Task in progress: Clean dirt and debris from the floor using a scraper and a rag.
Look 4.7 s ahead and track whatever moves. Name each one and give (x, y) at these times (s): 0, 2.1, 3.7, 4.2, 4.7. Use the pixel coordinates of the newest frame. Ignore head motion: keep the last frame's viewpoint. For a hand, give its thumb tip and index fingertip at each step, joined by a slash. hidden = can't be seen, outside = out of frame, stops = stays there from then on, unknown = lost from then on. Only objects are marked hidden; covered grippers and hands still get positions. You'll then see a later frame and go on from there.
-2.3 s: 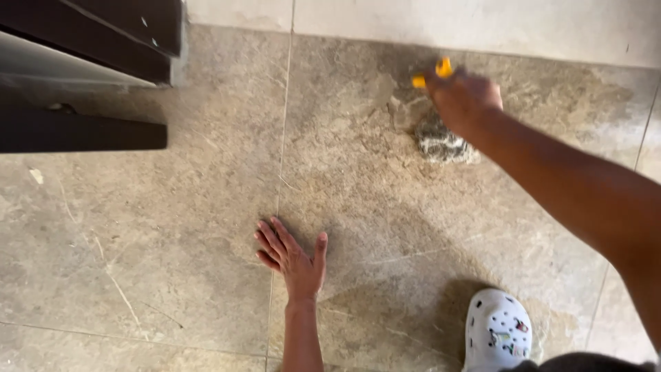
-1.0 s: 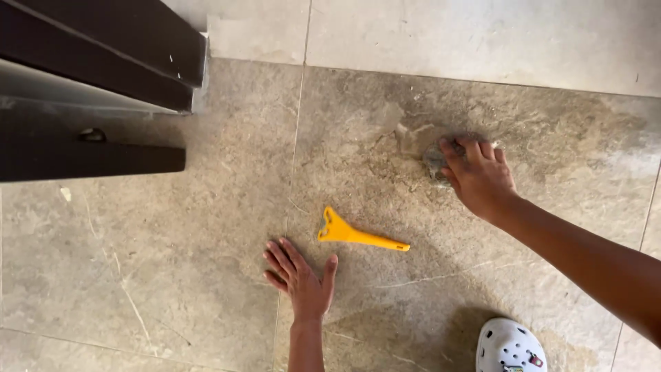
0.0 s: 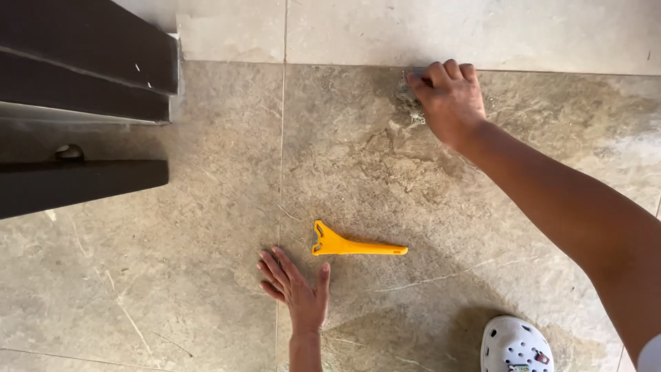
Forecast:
dirty gray rag: (419, 101) (433, 89) (326, 79) (323, 95) (339, 82)
left hand: (324, 262)/(268, 249) (279, 268)/(239, 283) unknown
right hand: (417, 91)/(410, 83) (430, 91)/(420, 70) (339, 79)/(312, 69) (331, 100)/(308, 84) (343, 90)/(325, 79)

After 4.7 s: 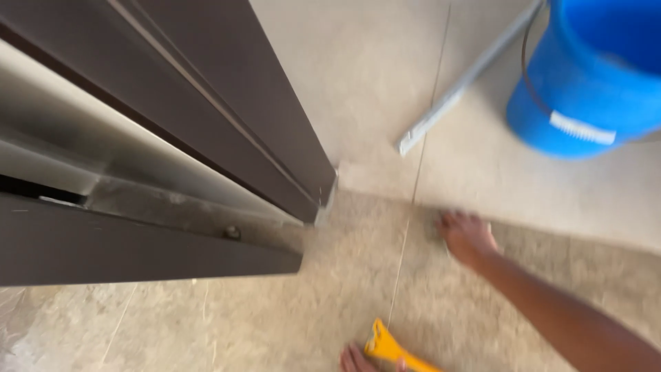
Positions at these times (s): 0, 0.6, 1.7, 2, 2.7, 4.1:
dirty gray rag: (445, 227) (433, 213) (430, 220) (448, 210) (460, 292) (433, 282)
left hand: (398, 356)/(351, 346) (394, 346)/(342, 336) (395, 348)/(343, 334) (392, 345)/(342, 330) (385, 352)/(335, 334) (385, 340)/(335, 321)
right hand: (450, 236)/(437, 222) (445, 221)/(428, 203) (435, 231)/(421, 212) (456, 222)/(433, 200) (452, 290)/(444, 287) (437, 284)/(425, 264)

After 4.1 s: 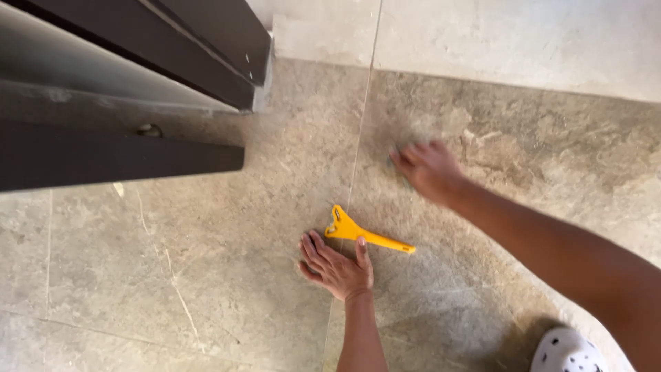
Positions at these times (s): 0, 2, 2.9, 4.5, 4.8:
dirty gray rag: (402, 165) (511, 193) (550, 223) (560, 140) (553, 176)
left hand: (361, 236)/(311, 233) (352, 235)/(309, 226) (349, 238)/(308, 228) (338, 271)/(309, 267) (368, 245)/(337, 231)
right hand: (407, 166)/(390, 149) (520, 182)/(519, 170) (556, 225)/(539, 203) (556, 145)/(552, 120) (561, 172)/(548, 151)

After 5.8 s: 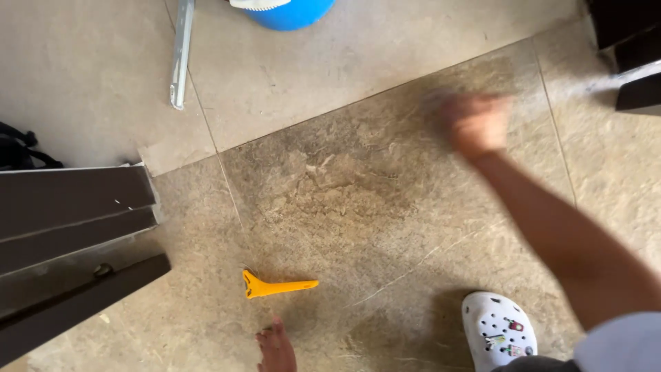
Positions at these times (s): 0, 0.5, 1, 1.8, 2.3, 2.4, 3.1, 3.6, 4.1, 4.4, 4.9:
dirty gray rag: (446, 118) (447, 146) (460, 166) (451, 201) (461, 160) (468, 185) (453, 181) (475, 187) (464, 189) (535, 148) (512, 137)
left hand: (274, 323)/(258, 334) (265, 333)/(245, 344) (266, 312)/(258, 324) (327, 308)/(273, 311) (331, 307)/(277, 308) (331, 304)/(279, 303) (349, 285)/(309, 263) (356, 283)/(316, 259) (352, 283)/(313, 257) (346, 288)/(308, 263) (342, 293)/(303, 268)
right hand: (455, 102)/(448, 99) (449, 144)/(440, 128) (458, 160)/(450, 141) (454, 198)/(441, 181) (463, 159)/(456, 146) (473, 180)/(466, 161) (462, 177)/(448, 173) (477, 178)/(468, 170) (477, 182)/(469, 168) (540, 143)/(538, 139) (528, 154)/(505, 141)

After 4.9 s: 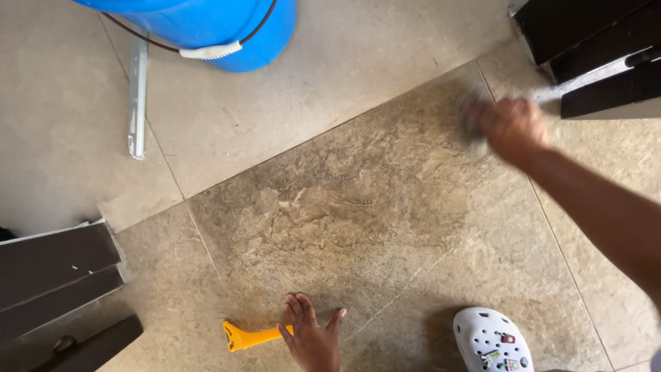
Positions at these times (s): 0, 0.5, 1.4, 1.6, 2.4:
dirty gray rag: (473, 123) (481, 57) (481, 52) (506, 70) (508, 76)
right hand: (491, 136)/(468, 128) (471, 60)/(474, 63) (504, 66)/(495, 32) (515, 79)/(509, 47) (516, 89)/(510, 61)

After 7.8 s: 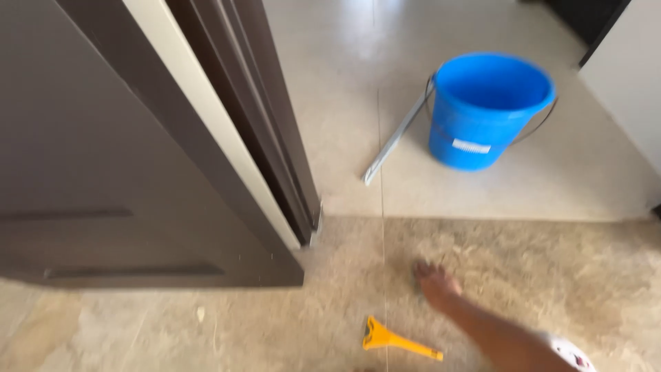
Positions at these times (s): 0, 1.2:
dirty gray rag: (422, 277) (327, 261)
left hand: outside/(373, 360) outside
right hand: (439, 291)/(424, 265) (337, 259)/(324, 246)

